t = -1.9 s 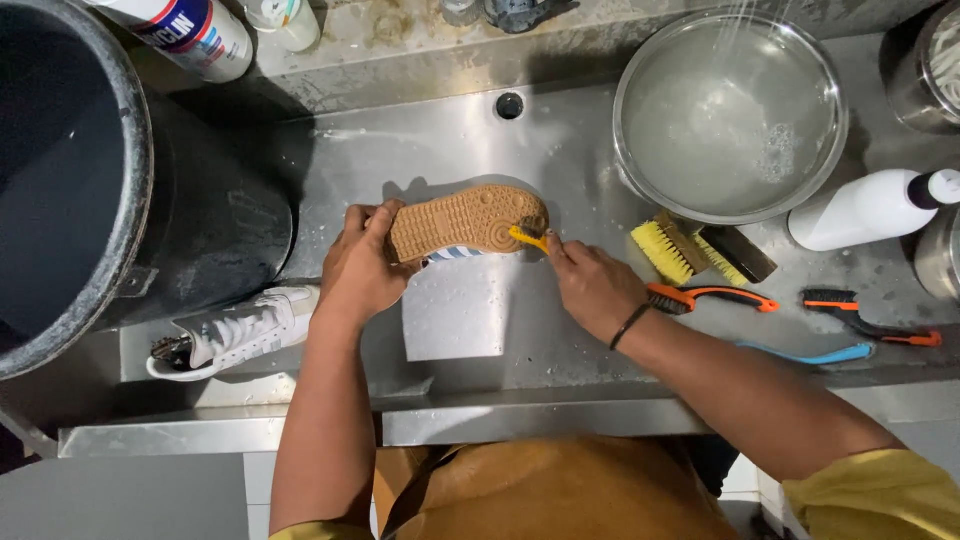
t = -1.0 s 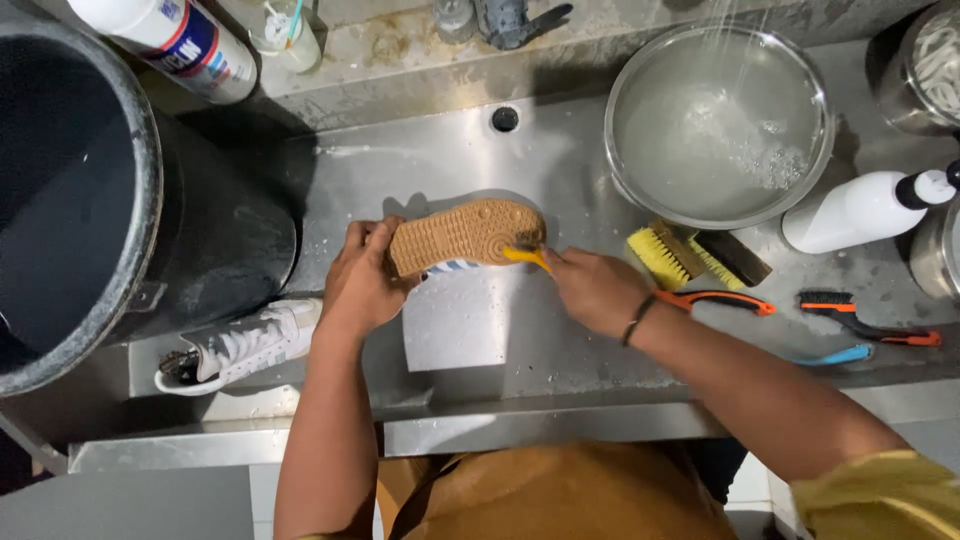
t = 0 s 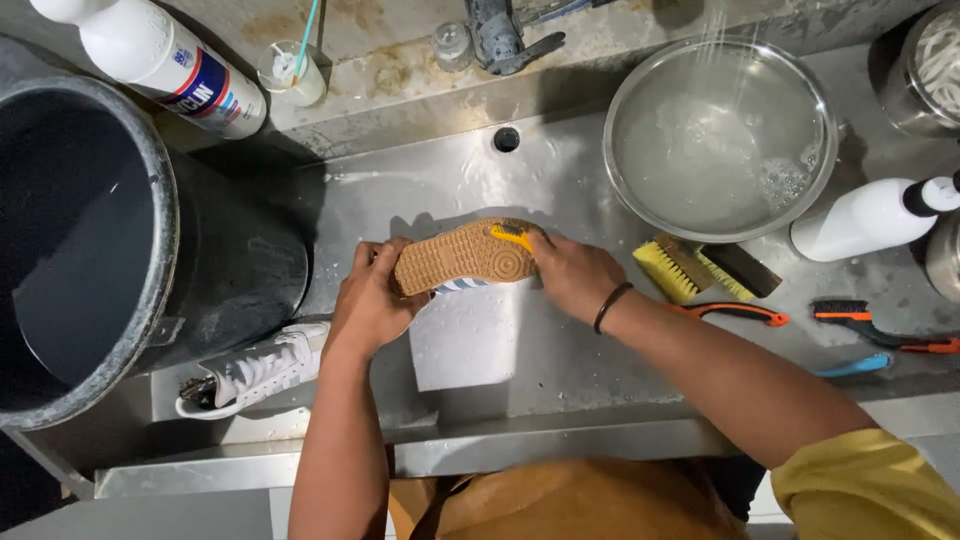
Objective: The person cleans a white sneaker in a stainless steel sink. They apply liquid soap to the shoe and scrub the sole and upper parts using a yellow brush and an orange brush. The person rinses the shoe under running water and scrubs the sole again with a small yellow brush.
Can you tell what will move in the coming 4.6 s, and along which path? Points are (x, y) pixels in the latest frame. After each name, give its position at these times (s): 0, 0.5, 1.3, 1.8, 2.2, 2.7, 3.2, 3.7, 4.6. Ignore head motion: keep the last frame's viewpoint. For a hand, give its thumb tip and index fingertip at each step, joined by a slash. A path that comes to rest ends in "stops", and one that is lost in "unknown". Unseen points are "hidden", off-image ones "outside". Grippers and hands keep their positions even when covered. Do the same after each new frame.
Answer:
white sneaker with blue stripes and tan sole: (465, 256) (460, 256) (462, 255) (467, 255) (464, 256) (461, 256) (464, 256) (464, 256) (482, 270)
small yellow brush: (514, 235) (501, 233) (501, 231) (528, 219) (507, 240) (501, 235) (514, 239) (509, 241) (807, 312)
left hand: (428, 300)/(410, 246) (426, 299)/(408, 246) (427, 300)/(408, 246) (427, 300)/(409, 246) (427, 301)/(410, 247) (423, 301)/(408, 245) (422, 301)/(407, 246) (423, 301)/(408, 247) (444, 312)/(386, 252)
right hand: (546, 261)/(533, 249) (531, 261)/(527, 258) (521, 253)/(518, 245) (558, 237)/(553, 235) (535, 253)/(536, 267) (533, 250)/(526, 250) (551, 246)/(531, 233) (537, 254)/(531, 257) (829, 321)/(825, 320)

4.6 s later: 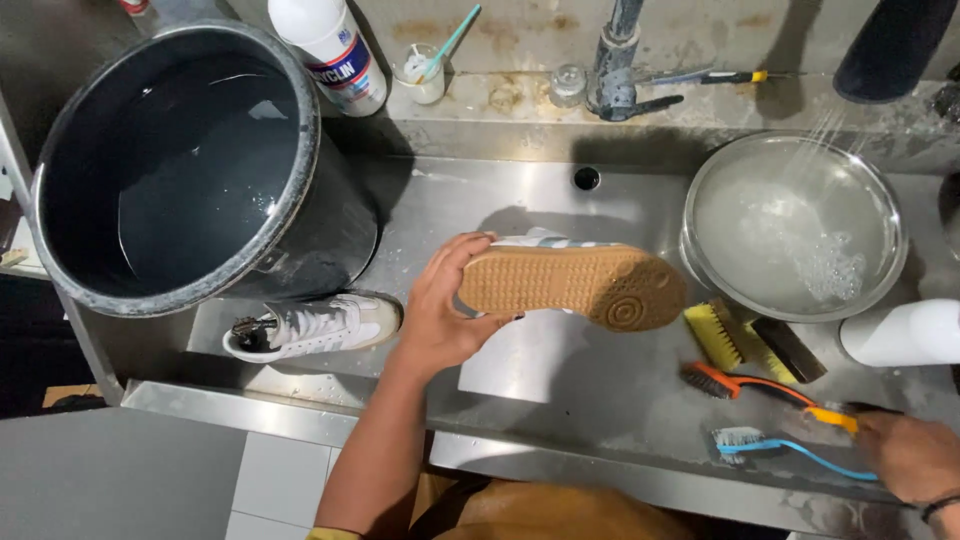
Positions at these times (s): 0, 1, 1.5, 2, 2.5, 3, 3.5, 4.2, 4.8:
white sneaker with blue stripes and tan sole: (570, 282) (549, 264) (538, 273) (534, 281) (535, 272) (551, 269) stops
small yellow brush: (834, 417) (800, 415) (813, 423) (819, 291) (566, 264) (540, 248) (539, 244) (535, 261) (609, 305)
left hand: (521, 313)/(490, 243) (517, 289)/(501, 234) (503, 291)/(493, 232) (500, 297)/(494, 238) (513, 297)/(502, 228) stops
right hand: (858, 430)/(853, 428) (706, 287)/(695, 285) (863, 441)/(846, 435) (854, 322)/(845, 314) (598, 292)/(578, 277) (557, 276)/(549, 248) (557, 279)/(552, 255) (554, 291)/(545, 270) (648, 335)/(623, 314)

